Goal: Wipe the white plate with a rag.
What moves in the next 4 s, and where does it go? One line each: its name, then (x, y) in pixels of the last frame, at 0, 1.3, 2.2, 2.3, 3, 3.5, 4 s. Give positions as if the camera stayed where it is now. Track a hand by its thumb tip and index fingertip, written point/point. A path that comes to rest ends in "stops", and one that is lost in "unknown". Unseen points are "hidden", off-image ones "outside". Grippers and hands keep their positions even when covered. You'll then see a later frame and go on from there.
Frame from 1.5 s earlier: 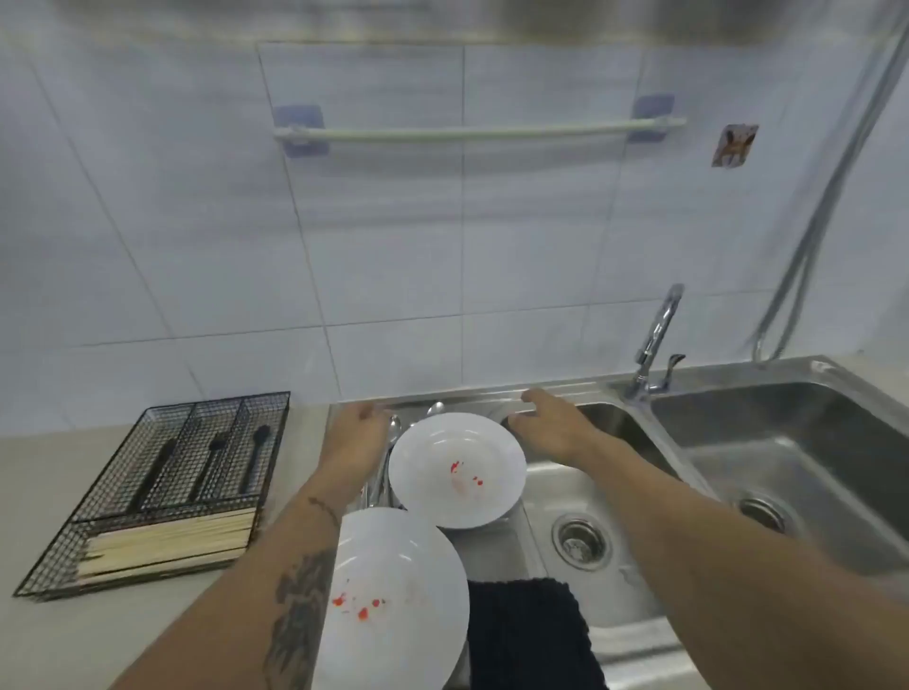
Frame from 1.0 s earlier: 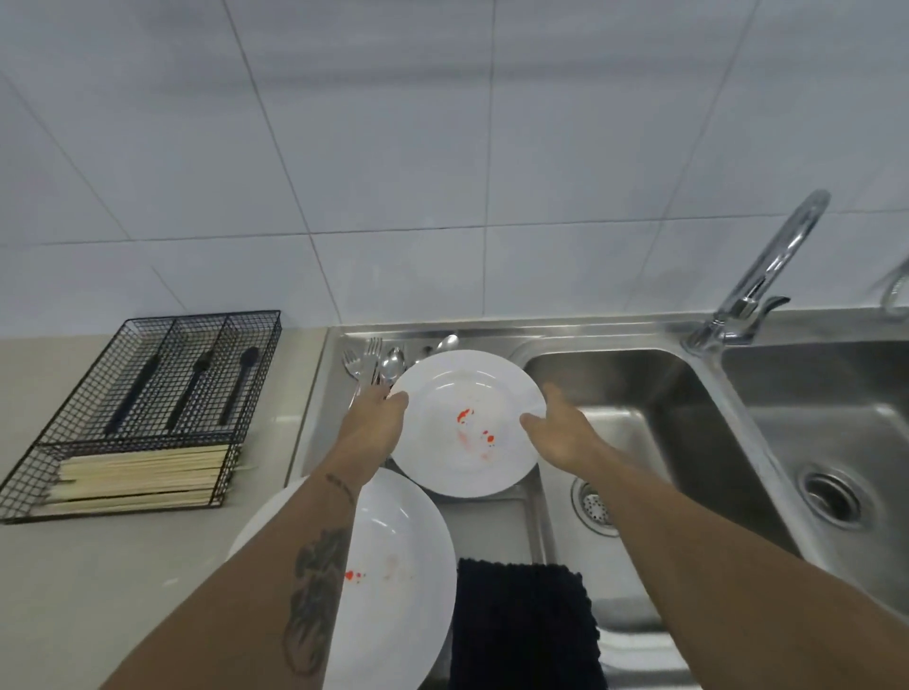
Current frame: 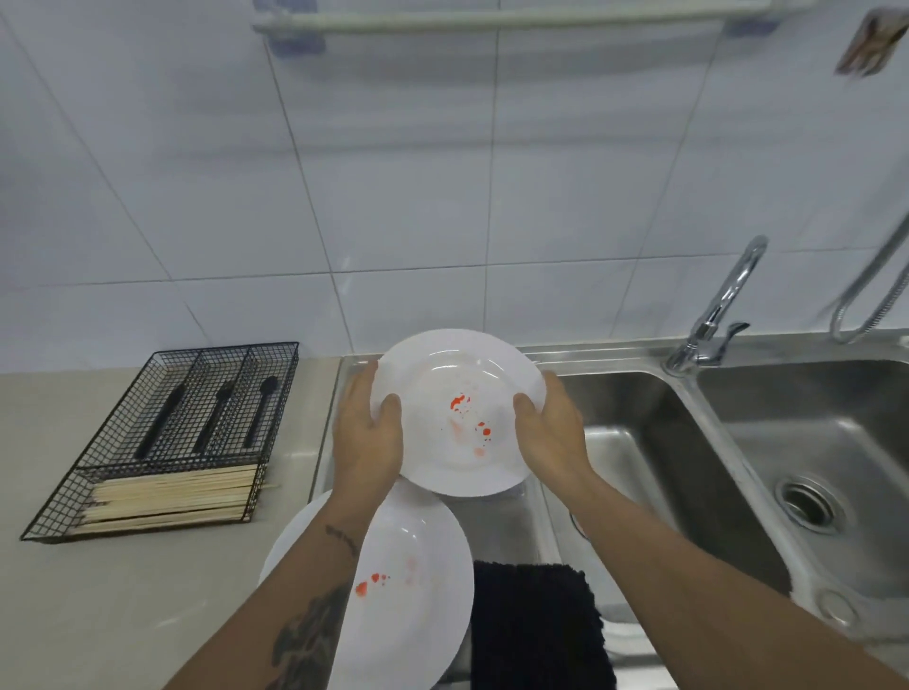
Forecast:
white plate: (457, 411) (443, 548) (468, 511) (471, 509) (475, 462) (527, 445) (561, 431)
black rag: (538, 629) (538, 629) (532, 622) (580, 577) (501, 530) (511, 495) (532, 481)
left hand: (388, 395)/(385, 357) (339, 504)/(347, 448) (361, 511)/(357, 462) (364, 507)/(361, 458) (371, 451)/(368, 408) (446, 399)/(448, 360) (486, 377)/(496, 339)
right hand: (520, 397)/(525, 373) (559, 546)/(539, 512) (578, 662)/(538, 627) (607, 593)/(587, 571) (550, 607)/(519, 534) (544, 559)/(527, 481) (573, 537)/(556, 465)

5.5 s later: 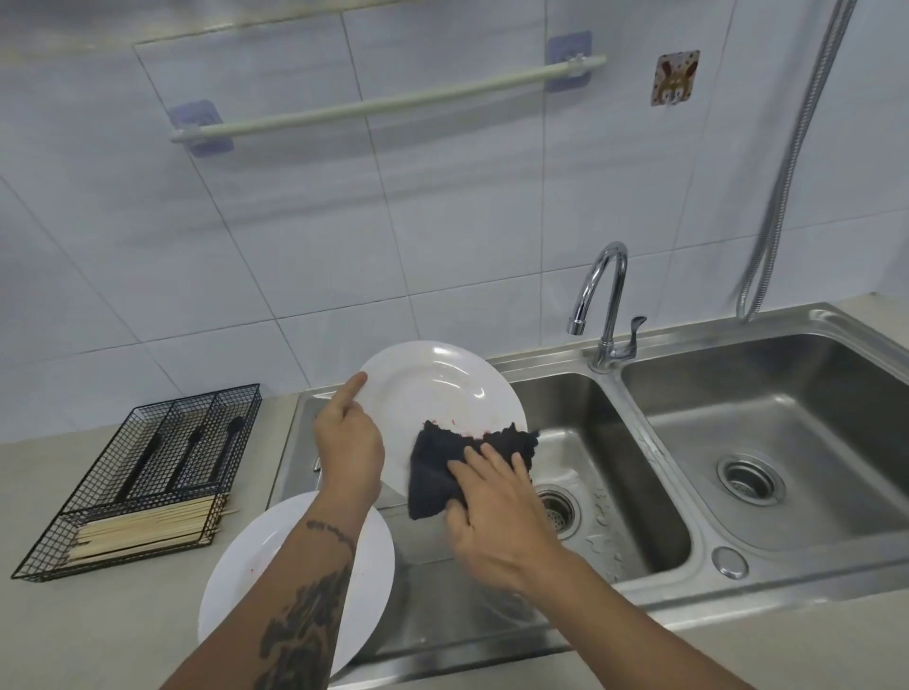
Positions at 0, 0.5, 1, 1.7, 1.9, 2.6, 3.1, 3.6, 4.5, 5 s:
white plate: (438, 423) (398, 428) (378, 439) (367, 449) (342, 450) (327, 429) (340, 420) (376, 442) (352, 438) (356, 457)
black rag: (454, 464) (433, 408) (369, 392) (359, 391) (402, 394) (381, 410) (314, 473) (332, 428) (297, 466) (312, 387)
left hand: (347, 407)/(364, 372) (307, 414)/(324, 376) (286, 410)/(303, 373) (273, 412)/(293, 374) (248, 409)/(266, 373) (232, 406)/(242, 367) (247, 408)/(256, 370) (283, 421)/(295, 379) (261, 412)/(271, 375) (260, 400)/(274, 370)
right hand: (453, 496)/(448, 456) (427, 439)/(438, 387) (357, 432)/(374, 377) (352, 431)/(362, 372) (418, 428)/(413, 368) (380, 450)/(381, 397) (313, 507)/(313, 457) (323, 456)/(323, 405) (287, 500)/(295, 450) (310, 429)/(302, 367)

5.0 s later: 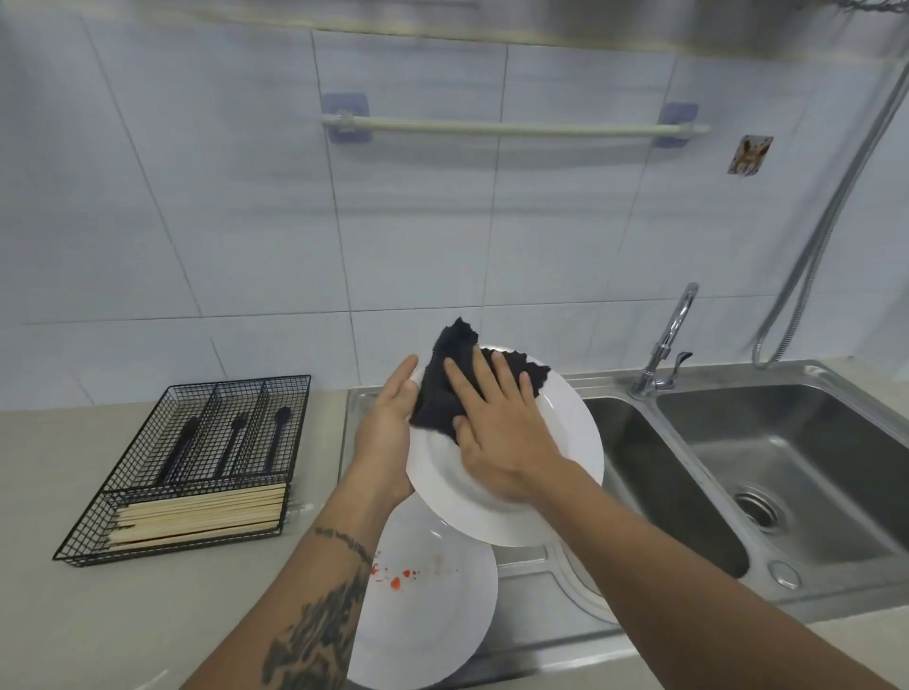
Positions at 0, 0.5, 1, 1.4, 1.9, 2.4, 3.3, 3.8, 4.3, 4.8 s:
white plate: (504, 447) (491, 447) (490, 447) (468, 405) (486, 430) (494, 480) (474, 439) (466, 419) (486, 380) (504, 346)
black rag: (463, 376) (482, 406) (465, 451) (456, 434) (531, 370) (518, 371) (503, 358) (477, 364) (518, 326) (505, 370)
left hand: (412, 383)/(420, 356) (401, 381)/(418, 349) (405, 390)/(419, 355) (383, 389)/(372, 356) (430, 374)/(442, 330) (449, 385)/(458, 337) (407, 367)/(413, 322) (394, 351)/(388, 310) (411, 341)/(403, 312) (432, 325)/(419, 304)
right hand: (461, 416)/(451, 356) (480, 447)/(469, 393) (463, 486)/(453, 434) (495, 465)/(456, 434) (537, 401)/(512, 370) (542, 425)/(522, 364) (485, 431)/(479, 353) (492, 389)/(477, 325) (491, 348)/(516, 290) (469, 416)/(474, 348)

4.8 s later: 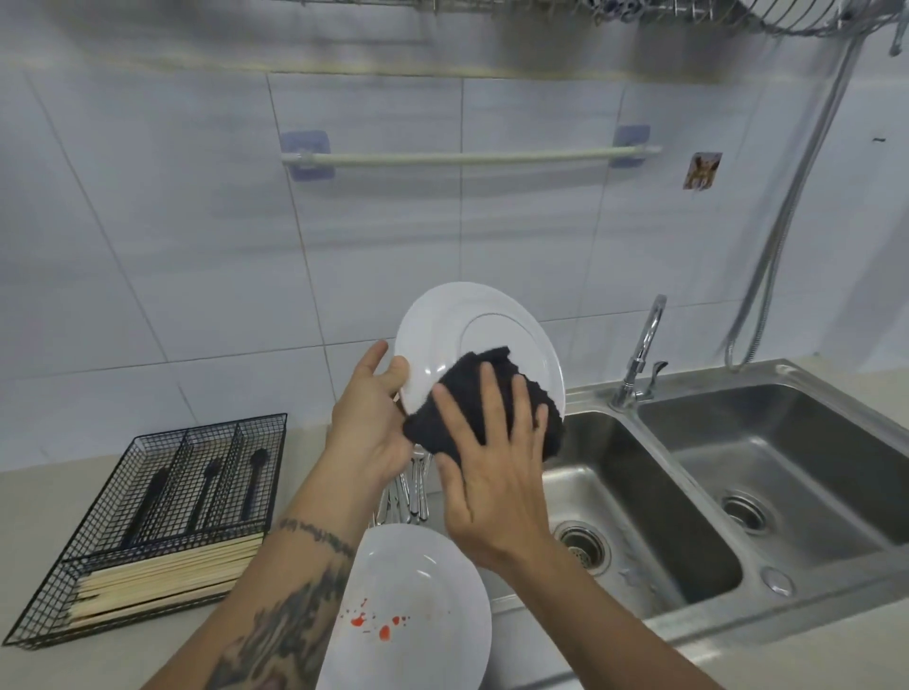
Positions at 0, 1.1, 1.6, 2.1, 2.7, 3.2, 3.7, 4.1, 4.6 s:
white plate: (479, 376) (450, 404) (488, 398) (474, 436) (466, 439) (448, 452) (430, 432) (419, 442) (438, 485)
black rag: (480, 403) (514, 406) (480, 399) (468, 367) (490, 378) (497, 391) (450, 405) (439, 457) (474, 502)
left hand: (403, 361)/(390, 339) (371, 383)/(361, 348) (409, 379)/(405, 345) (397, 394)/(399, 357) (391, 386)/(392, 354) (408, 403)/(416, 360) (388, 395)/(399, 357) (354, 446)/(337, 388) (358, 470)/(342, 417)
right hand: (446, 453)/(446, 382) (514, 397)/(524, 349) (431, 442)/(424, 378) (442, 384)/(433, 339) (474, 382)/(470, 334) (499, 384)/(505, 343) (470, 417)/(449, 394) (452, 470)/(426, 446) (449, 503)/(426, 502)

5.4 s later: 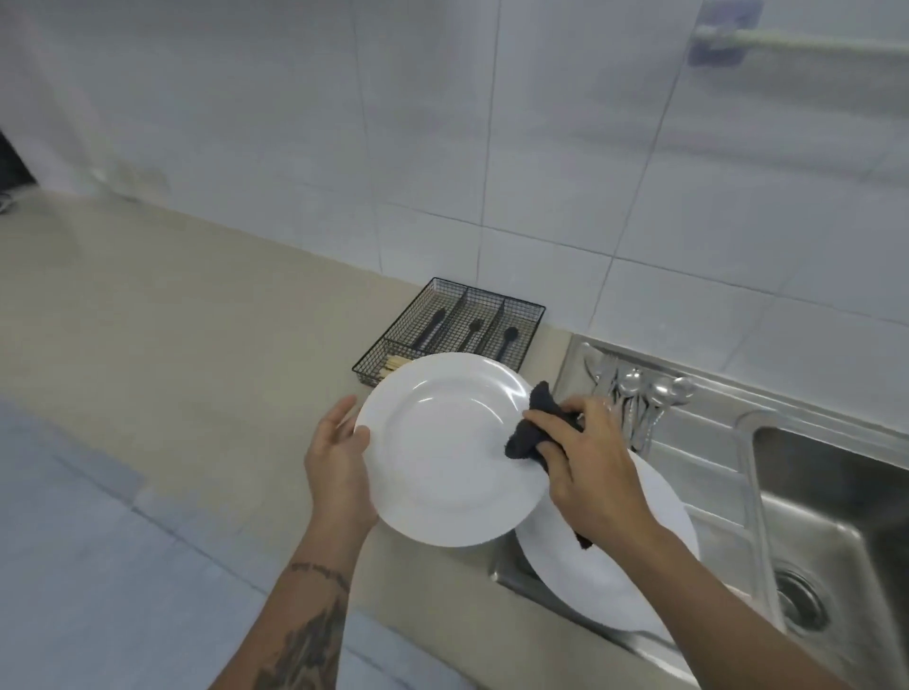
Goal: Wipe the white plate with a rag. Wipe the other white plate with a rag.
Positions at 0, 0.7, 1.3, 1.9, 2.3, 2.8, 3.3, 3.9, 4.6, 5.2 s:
white plate: (453, 450) (376, 491) (383, 486) stops
white plate: (605, 541) (605, 541) (605, 541) (605, 541) (600, 526) (590, 498) (646, 492) (650, 472) (686, 467) (699, 451)
black rag: (541, 431) (518, 442) (525, 446) (659, 494) (679, 525) (669, 504) (674, 501) (681, 491) (692, 465) (697, 458)
left hand: (366, 439)/(356, 399) (305, 487)/(295, 456) (304, 464)/(298, 434) (536, 482)/(525, 443) (537, 496)/(535, 443) (523, 465)/(513, 424) (565, 443)/(572, 392) (570, 406)/(586, 358) (604, 393)/(629, 351) (605, 379)/(620, 332)
right hand: (543, 444)/(531, 413) (519, 437)/(510, 407) (526, 446)/(514, 412) (663, 493)/(654, 456) (681, 530)/(672, 490) (671, 510)/(659, 471) (692, 531)/(692, 474) (688, 542)/(684, 505) (687, 497)/(683, 452) (691, 491)/(698, 444)

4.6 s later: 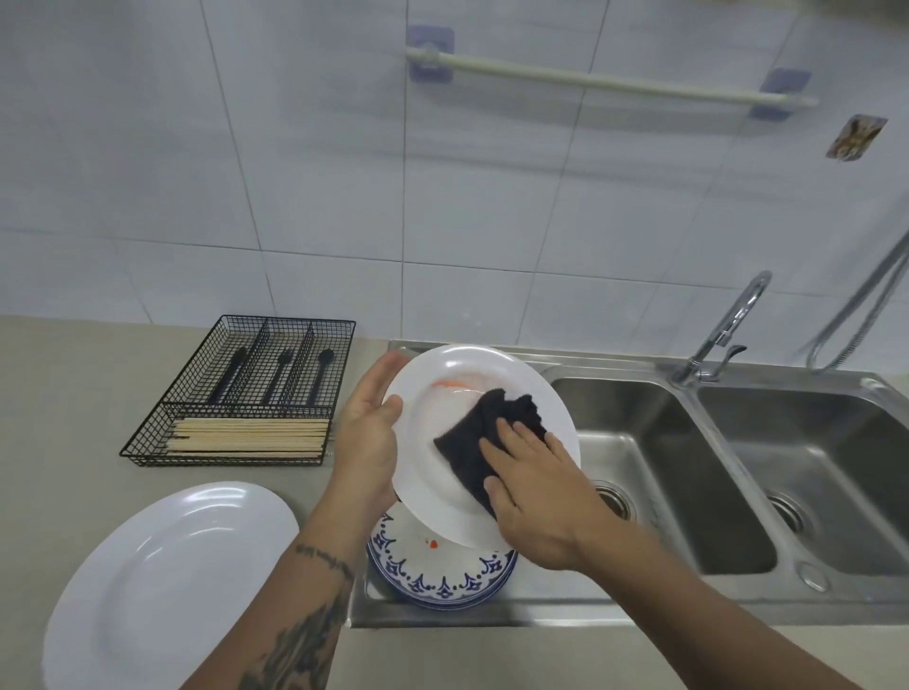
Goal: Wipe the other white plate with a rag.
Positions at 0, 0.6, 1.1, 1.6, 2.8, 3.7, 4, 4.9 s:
black rag: (487, 441) (484, 435) (495, 394) (478, 385) (495, 444) (469, 433) (479, 432) (500, 350)
left hand: (400, 401)/(408, 356) (395, 388)/(396, 339) (407, 392)/(414, 345) (418, 383)/(432, 339) (405, 385)/(414, 342) (399, 379)/(408, 339) (398, 378)/(404, 336) (422, 373)/(432, 328)
right hand: (487, 472)/(480, 431) (485, 467)/(483, 422) (472, 445)/(491, 378) (471, 435)/(476, 370) (503, 482)/(507, 406) (478, 467)/(471, 405) (476, 475)/(480, 409) (501, 399)/(514, 334)

